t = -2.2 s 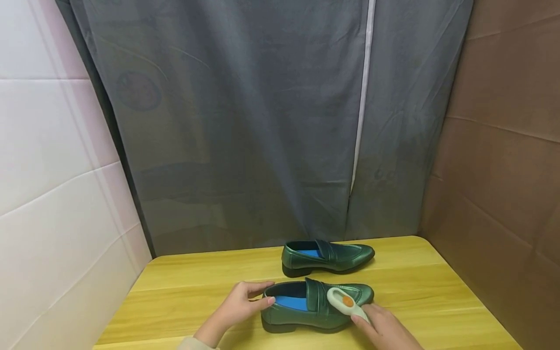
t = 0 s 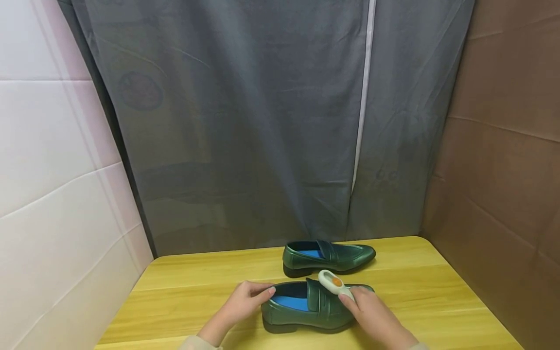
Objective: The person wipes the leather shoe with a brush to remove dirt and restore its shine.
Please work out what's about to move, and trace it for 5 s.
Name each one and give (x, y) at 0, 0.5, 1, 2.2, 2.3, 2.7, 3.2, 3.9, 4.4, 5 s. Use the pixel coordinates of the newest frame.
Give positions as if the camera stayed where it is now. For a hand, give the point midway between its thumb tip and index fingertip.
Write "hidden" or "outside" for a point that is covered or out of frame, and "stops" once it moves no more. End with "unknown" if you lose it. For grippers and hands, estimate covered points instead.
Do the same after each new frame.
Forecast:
green leather loafer: (317, 307) (317, 307) (316, 308) (317, 308) (317, 306) (317, 297) (318, 290) stops
pale green shoe brush with orange button: (337, 285) (344, 286) (355, 287) (374, 286) (374, 285) (372, 283) (371, 282) (373, 277) stops
left hand: (264, 287) (265, 287) (265, 290) (262, 292) (263, 291) (264, 283) (266, 274) (266, 273) (261, 275) (263, 287)
right hand: (327, 294) (337, 297) (349, 299) (367, 299) (366, 298) (366, 296) (364, 293) (367, 290) (360, 286) (362, 289)

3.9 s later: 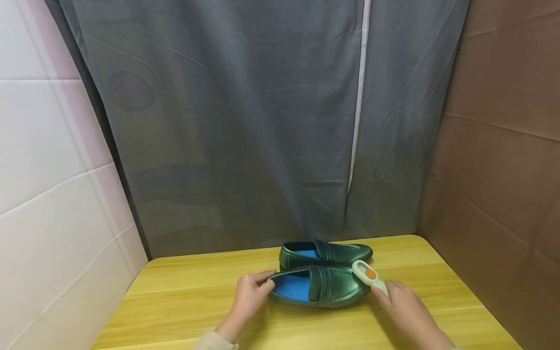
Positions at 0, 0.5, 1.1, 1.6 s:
left hand: (263, 274) (257, 277) (259, 289) (257, 294)

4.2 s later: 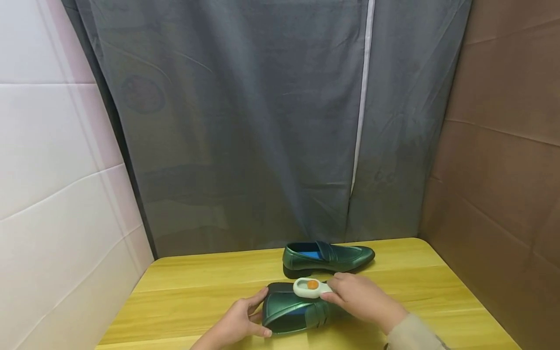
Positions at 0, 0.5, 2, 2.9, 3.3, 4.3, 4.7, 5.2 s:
green leather loafer: (318, 307) (311, 318) (310, 318) (320, 307) stops
pale green shoe brush with orange button: (313, 288) (290, 299) (290, 293) (322, 282) (345, 283) (374, 291) (382, 294) (372, 291)
right hand: (314, 296) (292, 304) (291, 299) (323, 289) (345, 293) (372, 302) (380, 305) (370, 302)

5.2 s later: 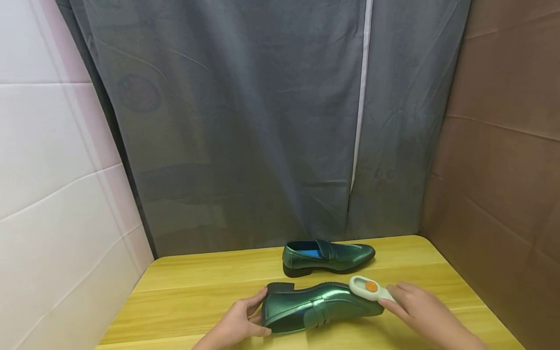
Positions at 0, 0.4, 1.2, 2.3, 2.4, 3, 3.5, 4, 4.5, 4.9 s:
green leather loafer: (321, 305) (321, 305) (319, 306) (305, 319) (306, 321) (309, 319) (318, 308) (320, 304) stops
pale green shoe brush with orange button: (372, 290) (350, 285) (309, 286) (279, 294) (277, 297) (287, 296) (311, 290) (334, 284) (366, 285) (377, 288)
right hand: (370, 301) (350, 296) (311, 293) (280, 301) (279, 302) (288, 302) (312, 296) (333, 292) (364, 296) (375, 300)

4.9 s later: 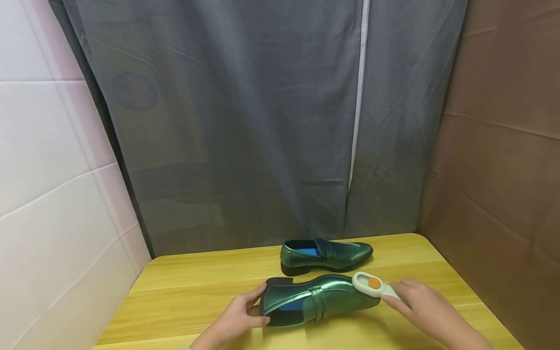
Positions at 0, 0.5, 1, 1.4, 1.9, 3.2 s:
green leather loafer: (318, 299) (319, 296) (325, 291) (328, 292) (330, 289) (331, 284)
pale green shoe brush with orange button: (374, 286) (376, 282) (384, 279) (391, 277) (405, 276) (405, 291)
left hand: (258, 298) (258, 295) (267, 282) (272, 279) (273, 276) (279, 271)
right hand: (373, 297) (374, 295) (379, 289) (385, 289) (399, 288) (399, 304)

